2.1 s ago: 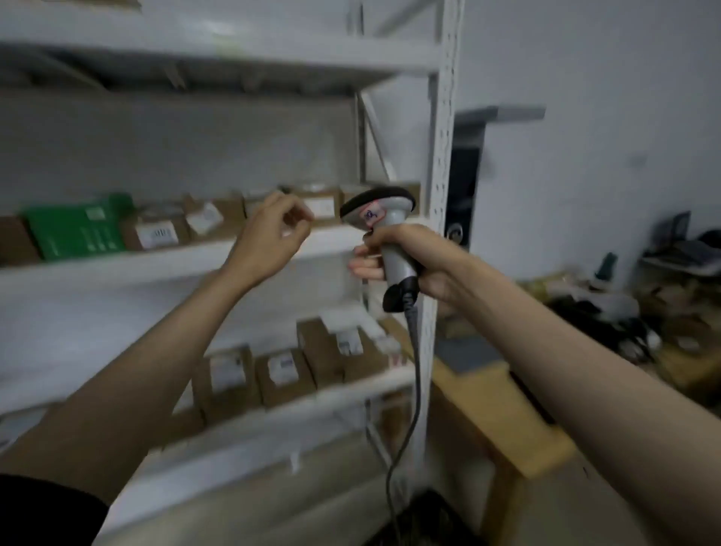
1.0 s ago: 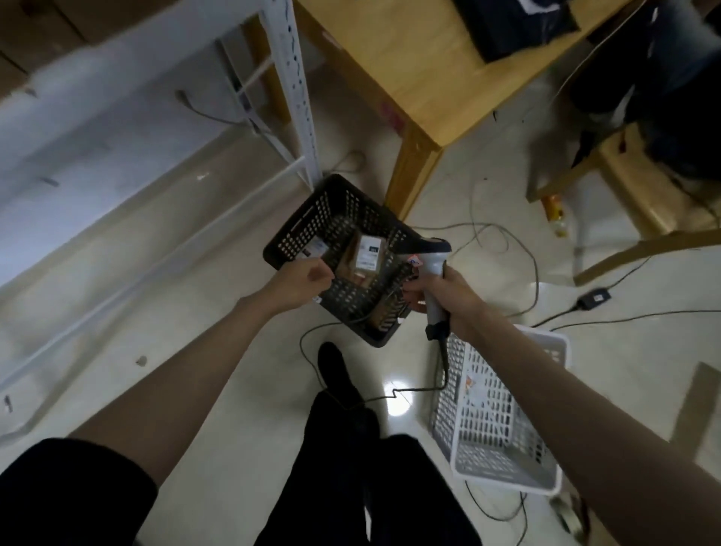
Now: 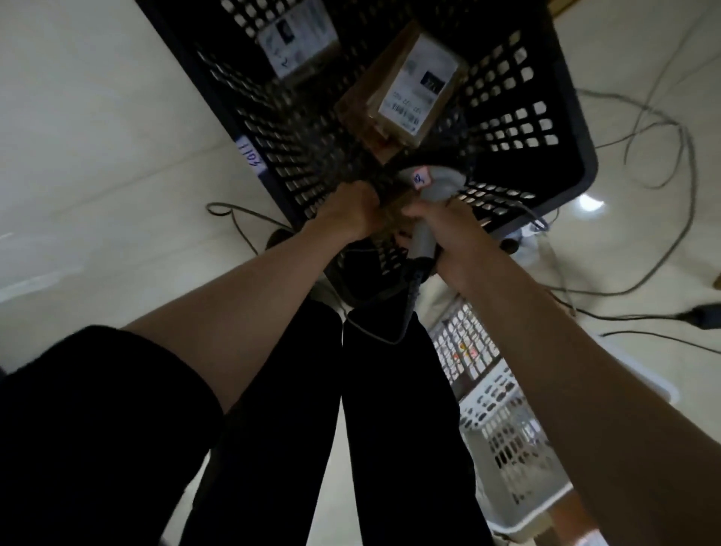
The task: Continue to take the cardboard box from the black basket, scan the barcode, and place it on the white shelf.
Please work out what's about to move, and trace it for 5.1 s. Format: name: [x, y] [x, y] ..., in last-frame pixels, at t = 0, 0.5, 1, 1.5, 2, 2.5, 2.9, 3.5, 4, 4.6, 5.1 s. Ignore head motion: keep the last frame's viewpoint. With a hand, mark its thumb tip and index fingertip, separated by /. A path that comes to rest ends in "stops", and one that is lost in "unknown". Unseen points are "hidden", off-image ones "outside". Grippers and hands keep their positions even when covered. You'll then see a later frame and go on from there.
gray and black barcode scanner: [428, 208] [444, 199] [441, 196] [414, 163] hidden hidden hidden hidden hidden hidden hidden
small yellow-edged cardboard box labeled 4003: [393, 214] [393, 214] [403, 188] [349, 119] hidden hidden hidden hidden hidden hidden hidden
left hand: [391, 217]/[375, 219] [399, 232]/[382, 214] [395, 216]/[380, 178] [352, 147]/[309, 98] unknown
right hand: [403, 212]/[403, 205] [418, 202]/[424, 204] [415, 204]/[420, 201] [364, 177]/[377, 156] unknown

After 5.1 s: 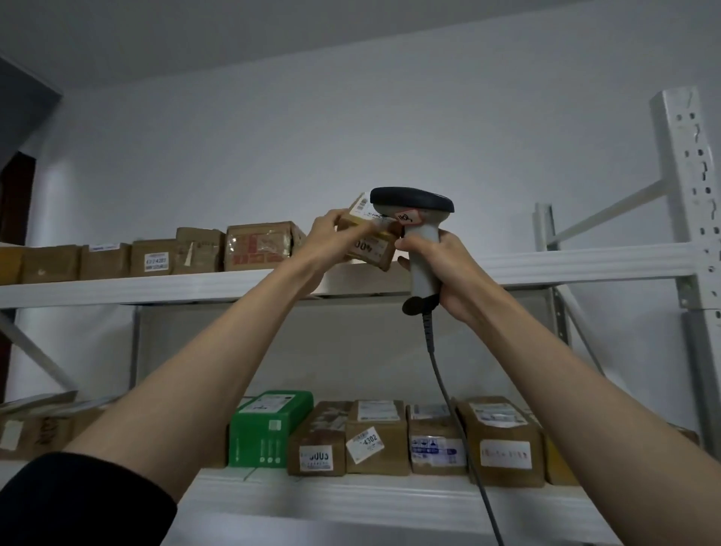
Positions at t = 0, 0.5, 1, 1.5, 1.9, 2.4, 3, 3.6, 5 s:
gray and black barcode scanner: [418, 234] [432, 236] [447, 252] [451, 263] [448, 272] [454, 335] outside hidden hidden
small yellow-edged cardboard box labeled 4003: [367, 234] [390, 239] [392, 241] [381, 249] [372, 250] [372, 250] [372, 250] hidden hidden
left hand: [382, 225]/[364, 221] [409, 250]/[382, 218] [411, 246]/[383, 230] [366, 245]/[369, 238] [360, 243]/[353, 222] [359, 314]/[358, 317] outside outside unknown
right hand: [394, 244]/[396, 239] [412, 245]/[410, 244] [427, 262]/[432, 262] [434, 275]/[435, 272] [432, 285]/[432, 276] [430, 345]/[431, 330] outside unknown

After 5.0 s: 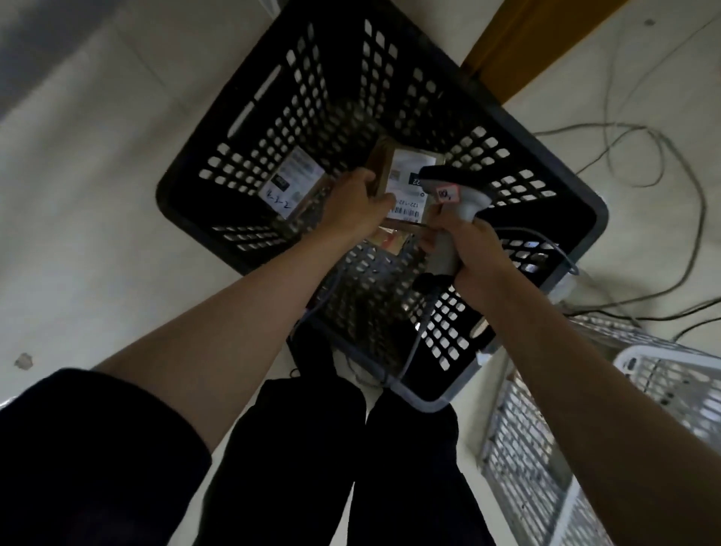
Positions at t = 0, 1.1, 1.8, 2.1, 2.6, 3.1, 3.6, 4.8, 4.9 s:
taped cardboard box labeled 122: [408, 186] [381, 162] hidden hidden hidden hidden hidden hidden hidden
left hand: [394, 189]/[376, 176] [352, 200]/[325, 181] unknown
right hand: [426, 221]/[422, 217] [414, 233]/[411, 211] unknown

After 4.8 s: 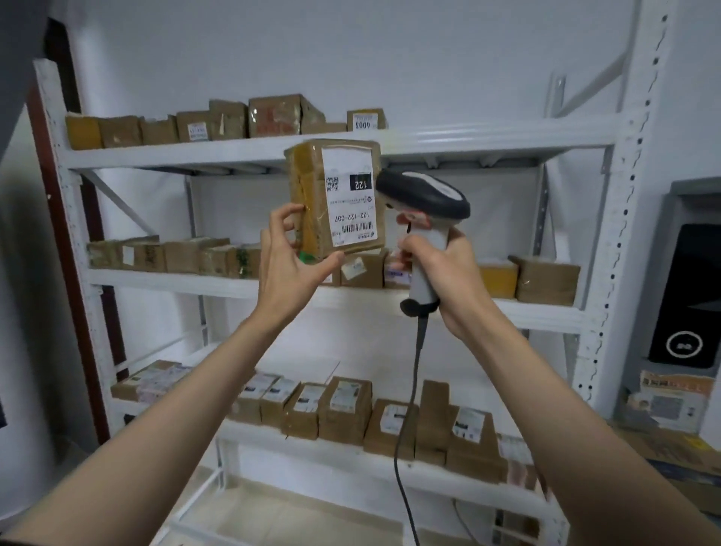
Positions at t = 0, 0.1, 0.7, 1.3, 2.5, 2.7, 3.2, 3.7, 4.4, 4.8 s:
gray and black barcode scanner: [427, 229] [433, 195] [451, 93] [447, 96] [453, 104] [462, 102] [455, 125] [477, 276] outside outside
taped cardboard box labeled 122: [338, 197] [347, 167] [392, 85] [407, 91] [404, 111] [406, 110] [406, 110] hidden hidden hidden
left hand: [343, 254]/[302, 207] [353, 226]/[313, 180] [392, 121]/[365, 94] [406, 88]/[391, 89] [400, 113]/[412, 86] [403, 110]/[409, 81] [396, 125]/[395, 125] [413, 263]/[415, 266] outside outside
right hand: [400, 241]/[402, 230] [404, 206]/[410, 194] [426, 101]/[430, 100] [427, 101]/[425, 99] [434, 106]/[433, 102] [440, 104]/[441, 100] [431, 125]/[428, 126] [453, 269]/[446, 276] outside outside

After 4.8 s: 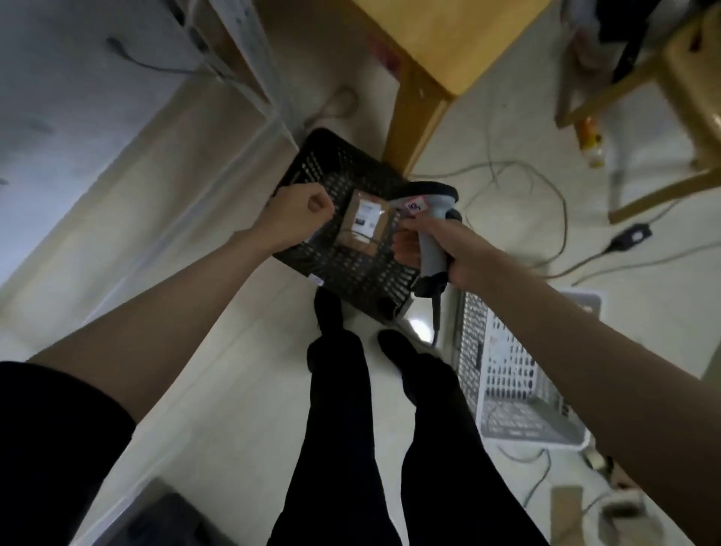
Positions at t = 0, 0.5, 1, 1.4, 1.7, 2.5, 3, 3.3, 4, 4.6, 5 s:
gray and black barcode scanner: [429, 225] [394, 254] [382, 236] [377, 232] [376, 237] [384, 243] [394, 264] [395, 321] outside hidden hidden
larger red-printed cardboard box labeled 15H: [365, 222] [365, 222] [365, 222] [364, 220] [365, 219] [353, 242] [333, 270] [314, 333] outside hidden hidden
left hand: [326, 212]/[330, 214] [353, 243]/[354, 246] [347, 233]/[346, 235] [357, 235]/[342, 234] [358, 240]/[343, 236] [346, 224]/[323, 219] [317, 270]/[295, 277] [307, 360]/[280, 355] outside unknown
right hand: [401, 227]/[399, 234] [378, 254]/[376, 258] [373, 238]/[374, 240] [369, 231]/[365, 235] [367, 235]/[363, 237] [374, 244]/[367, 242] [374, 267]/[366, 260] [376, 334]/[366, 316] outside unknown

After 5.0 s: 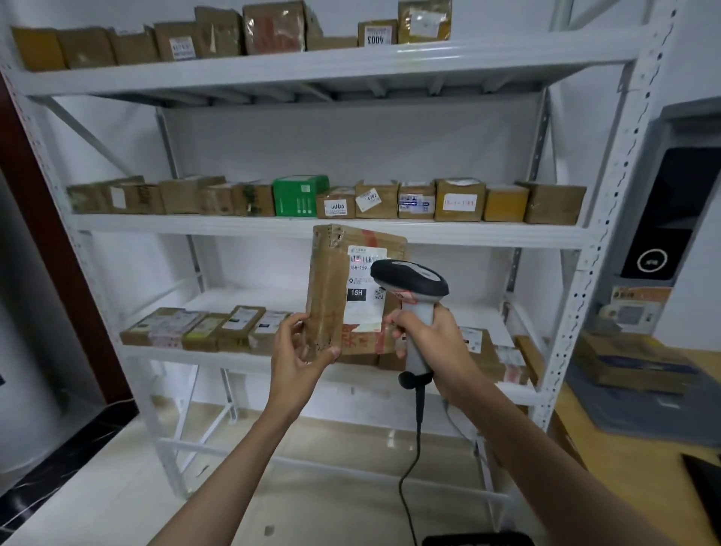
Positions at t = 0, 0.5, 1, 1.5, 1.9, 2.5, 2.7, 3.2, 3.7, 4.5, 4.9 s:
gray and black barcode scanner: [415, 306] [458, 299] [541, 163] [595, 11] outside outside outside [542, 44] [571, 234] outside outside
larger red-printed cardboard box labeled 15H: [356, 290] [375, 274] [451, 112] outside outside [495, 11] [490, 14] [494, 12] hidden hidden hidden
left hand: [339, 351]/[312, 316] [357, 333]/[328, 300] [430, 183]/[392, 157] [482, 29]/[446, 27] outside outside/[455, 11] [472, 19]/[448, 21] [473, 37]/[455, 34] [518, 210]/[506, 215] [503, 534]/[489, 534] outside
right hand: [394, 316]/[392, 314] [433, 307]/[431, 306] [517, 169]/[518, 156] [562, 20]/[573, 6] outside outside [522, 3]/[525, 1] [522, 50]/[524, 50] [547, 235]/[550, 234] outside outside

